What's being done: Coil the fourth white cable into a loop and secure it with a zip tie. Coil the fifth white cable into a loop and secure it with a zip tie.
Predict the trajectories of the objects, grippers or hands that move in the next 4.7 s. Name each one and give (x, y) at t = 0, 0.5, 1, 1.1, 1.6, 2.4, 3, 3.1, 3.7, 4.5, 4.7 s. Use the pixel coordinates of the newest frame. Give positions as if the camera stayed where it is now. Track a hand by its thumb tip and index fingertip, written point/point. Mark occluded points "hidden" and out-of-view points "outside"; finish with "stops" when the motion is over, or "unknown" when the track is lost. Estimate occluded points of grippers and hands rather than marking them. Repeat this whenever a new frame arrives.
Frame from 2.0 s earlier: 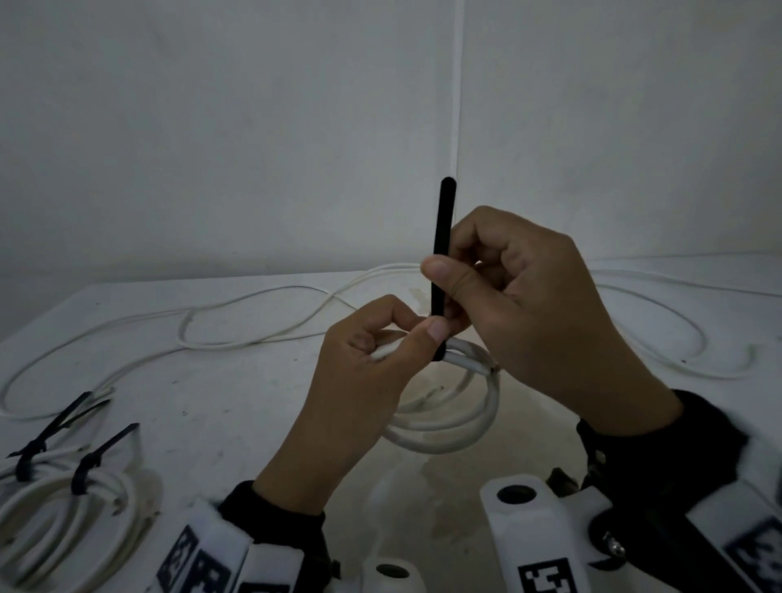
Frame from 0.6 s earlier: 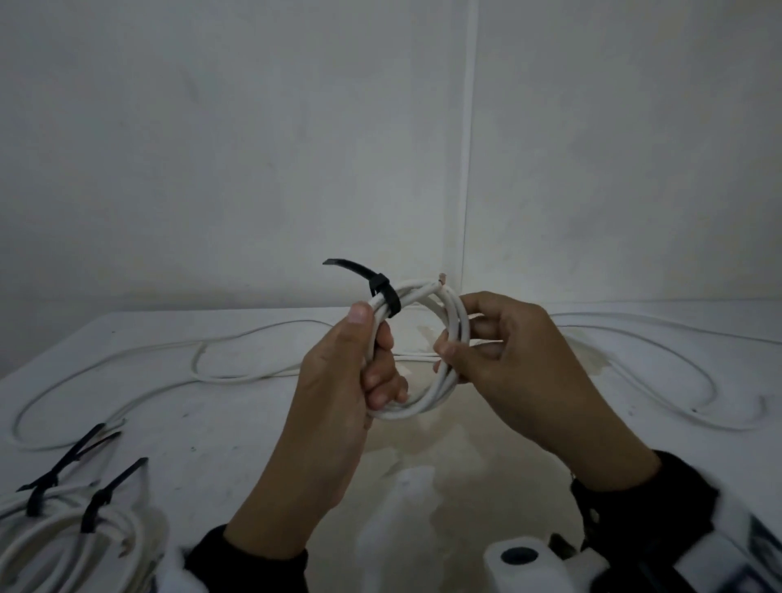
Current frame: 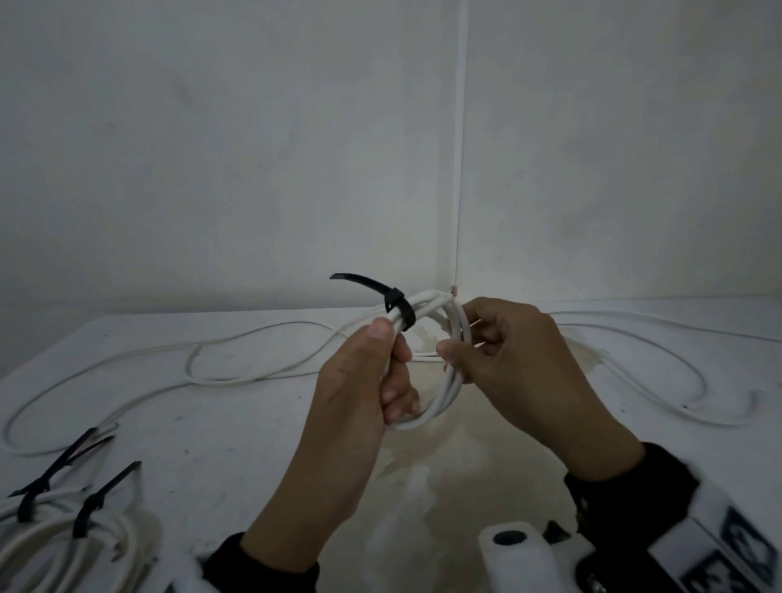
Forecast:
coiled white cable: (424, 358) (423, 359) (391, 340) (395, 337) (340, 386) (203, 532) (158, 564) (158, 566) (164, 558) stops
black zip tie: (391, 298) (389, 296) (345, 287) (351, 284) (304, 333) (210, 441) (177, 484) stops
long white cable: (263, 377) (263, 377) (263, 377) (263, 377) (263, 377) (263, 377) (263, 377) (263, 377) (263, 377) (292, 330) (296, 328)
left hand: (386, 328)/(414, 358) (385, 316)/(409, 357) (327, 297)/(371, 331) (338, 300)/(380, 327) (274, 371)/(310, 372) (130, 510)/(143, 502) (108, 530)/(109, 537) (115, 535)/(105, 541) (150, 383)/(154, 375) (222, 391)/(230, 374) (217, 384)/(225, 381)
right hand: (432, 338)/(435, 330) (429, 343)/(440, 343) (427, 330)/(412, 329) (432, 327)/(422, 320) (373, 393)/(381, 387) (206, 551)/(222, 441) (264, 503)/(308, 413) (287, 485)/(326, 404) (320, 397)/(342, 348) (364, 329)/(352, 313) (374, 329)/(353, 312)

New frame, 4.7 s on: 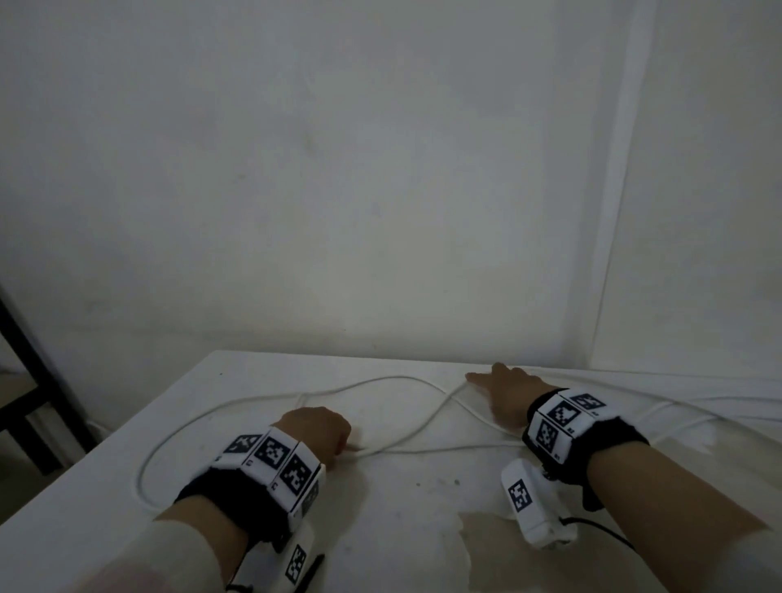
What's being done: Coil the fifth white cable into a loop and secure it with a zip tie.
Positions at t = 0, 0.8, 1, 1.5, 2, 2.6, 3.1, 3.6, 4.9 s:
long white cable: (430, 418) (421, 305) (455, 294) (582, 252) (559, 418) outside outside outside outside
left hand: (327, 452)/(333, 445) (318, 280)/(321, 281) (302, 287)/(290, 302) (352, 309)/(395, 365) (421, 391)/(471, 361) (529, 471)/(589, 589) (668, 548)/outside (677, 555)/outside (554, 535)/(596, 588)
right hand: (493, 398)/(466, 372) (515, 344)/(521, 356) (599, 314)/(610, 331) (753, 346)/(755, 357) (676, 489)/(677, 496) (679, 554)/(624, 518) (728, 448)/(743, 512) (723, 514)/(732, 587) (722, 492)/outside

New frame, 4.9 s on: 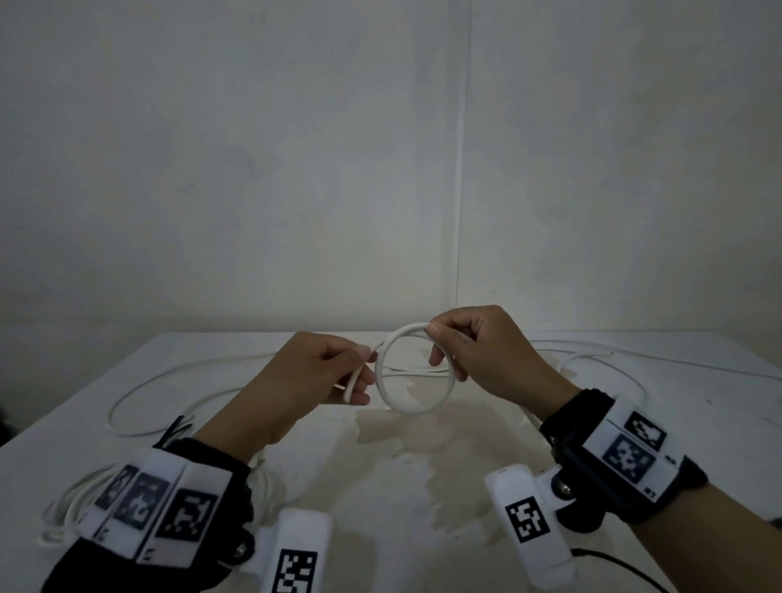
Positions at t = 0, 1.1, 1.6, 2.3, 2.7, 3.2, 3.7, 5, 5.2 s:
long white cable: (414, 369) (389, 375) (407, 383) (407, 375) (345, 360) (338, 356) (373, 355) (406, 393) (410, 390)
left hand: (365, 344)/(380, 362) (376, 348)/(354, 363) (390, 352)/(379, 380) (378, 342)/(392, 374) (323, 330)/(324, 352) (316, 328)/(318, 347) (357, 347)/(363, 373) (383, 331)/(392, 382) (392, 341)/(392, 385)
right hand: (428, 324)/(426, 350) (415, 336)/(418, 353) (427, 333)/(431, 356) (433, 326)/(435, 338) (501, 297)/(500, 297) (420, 409)/(404, 403) (363, 390)/(369, 393) (395, 328)/(398, 360) (395, 332)/(404, 362)

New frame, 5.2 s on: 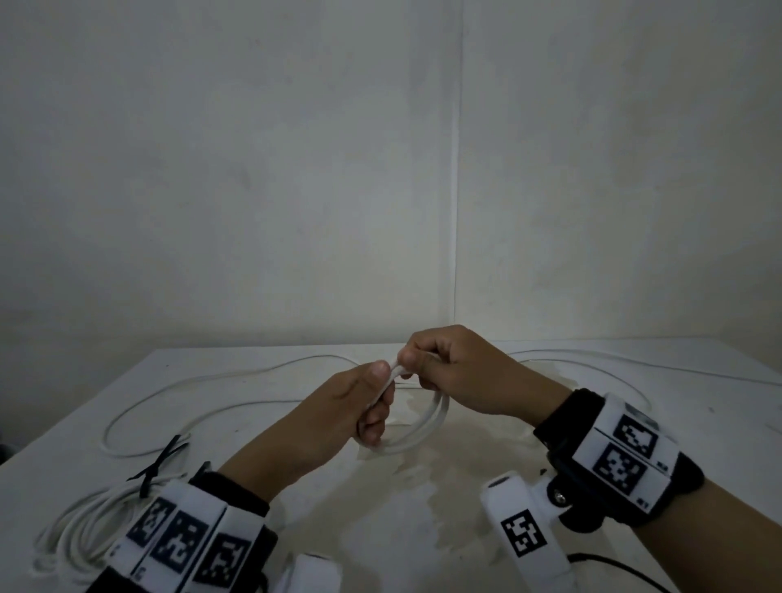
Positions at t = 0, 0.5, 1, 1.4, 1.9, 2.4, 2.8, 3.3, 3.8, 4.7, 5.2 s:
long white cable: (409, 407) (332, 354) (283, 341) (326, 367) (372, 378) (406, 420) (386, 405) (401, 393) (386, 387) (404, 380) (408, 424)
left hand: (390, 358)/(391, 403) (289, 313)/(295, 343) (234, 305)/(246, 330) (299, 331)/(313, 364) (359, 358)/(371, 397) (368, 352)/(380, 412) (356, 347)/(355, 394) (376, 340)/(372, 388) (352, 335)/(345, 376) (360, 356)/(383, 387) (386, 355)/(386, 407)
right hand: (394, 348)/(403, 378) (451, 337)/(431, 332) (381, 424)/(386, 421) (351, 430)/(366, 435) (363, 405)/(367, 391) (401, 349)/(413, 379) (395, 373)/(388, 390) (409, 363)/(404, 379) (428, 363)/(425, 384) (421, 340)/(413, 360) (403, 372)/(404, 383)

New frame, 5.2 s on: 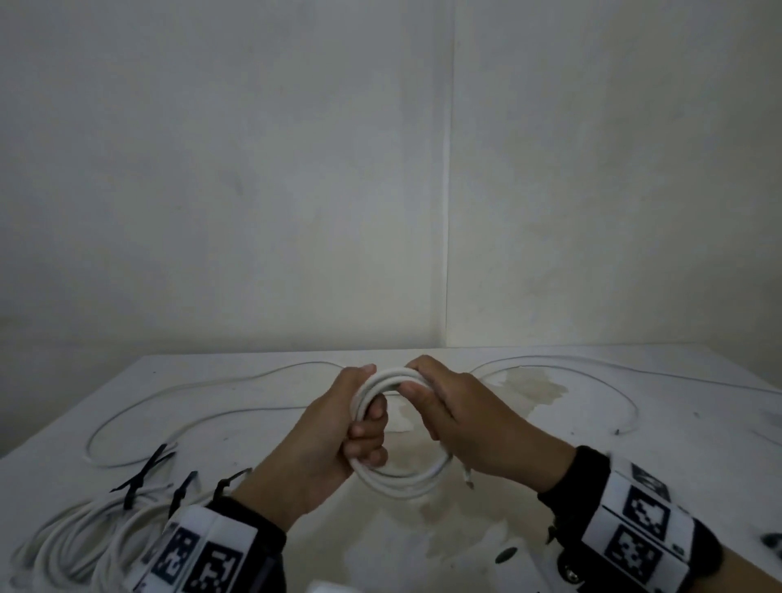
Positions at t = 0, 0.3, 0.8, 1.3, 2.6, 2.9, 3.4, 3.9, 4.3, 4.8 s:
long white cable: (400, 432) (408, 430) (406, 431) (393, 415) (394, 418) (408, 418) (406, 433) (419, 445) (409, 422) (427, 439)
left hand: (378, 362)/(377, 415) (383, 355)/(373, 407) (377, 360)/(364, 407) (366, 344)/(352, 393) (362, 350)/(357, 400) (372, 360)/(384, 413) (374, 367)/(381, 411) (397, 360)/(404, 415) (369, 351)/(382, 402) (406, 372)/(416, 416)
right hand: (395, 380)/(396, 391) (405, 366)/(396, 392) (427, 359)/(421, 385) (402, 382)/(394, 402) (407, 397)/(391, 388) (421, 344)/(413, 397) (402, 363)/(402, 398) (401, 374)/(406, 399) (421, 366)/(400, 384) (424, 373)/(420, 395)

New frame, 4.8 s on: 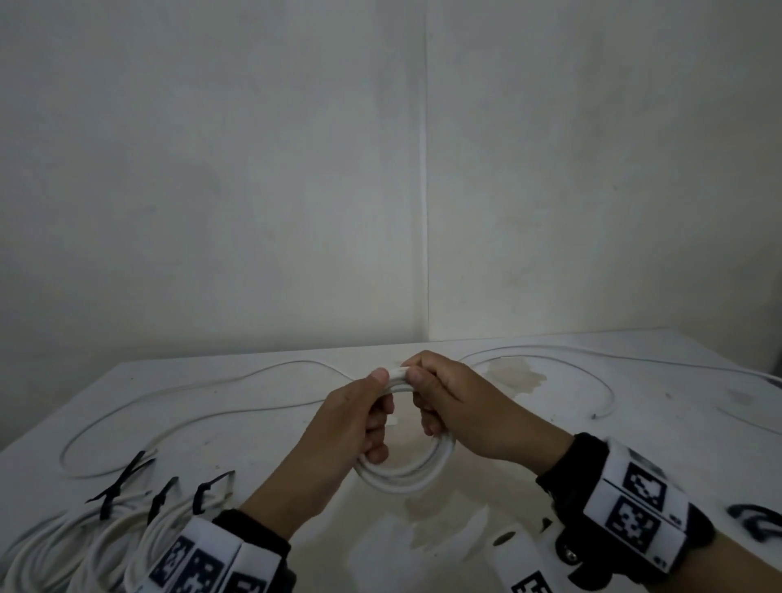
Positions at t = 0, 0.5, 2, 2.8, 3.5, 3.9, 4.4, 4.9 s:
long white cable: (404, 432) (470, 448) (544, 453) (427, 433) (401, 437) (407, 434) (417, 441) (412, 439)
black zip tie: hidden hidden (758, 543) (473, 469) (423, 443) (395, 406) (402, 385) (397, 389)
left hand: (383, 366)/(393, 409) (454, 376)/(445, 418) (522, 394)/(523, 432) (406, 382)/(406, 418) (386, 391)/(413, 415) (383, 382)/(407, 402) (380, 375)/(413, 409) (377, 368)/(410, 410)
right hand: (400, 366)/(397, 388) (463, 371)/(451, 386) (753, 483)/outside (454, 429)/(449, 422) (404, 405)/(432, 407) (404, 433)/(378, 428) (411, 405)/(419, 428) (407, 401)/(425, 435)

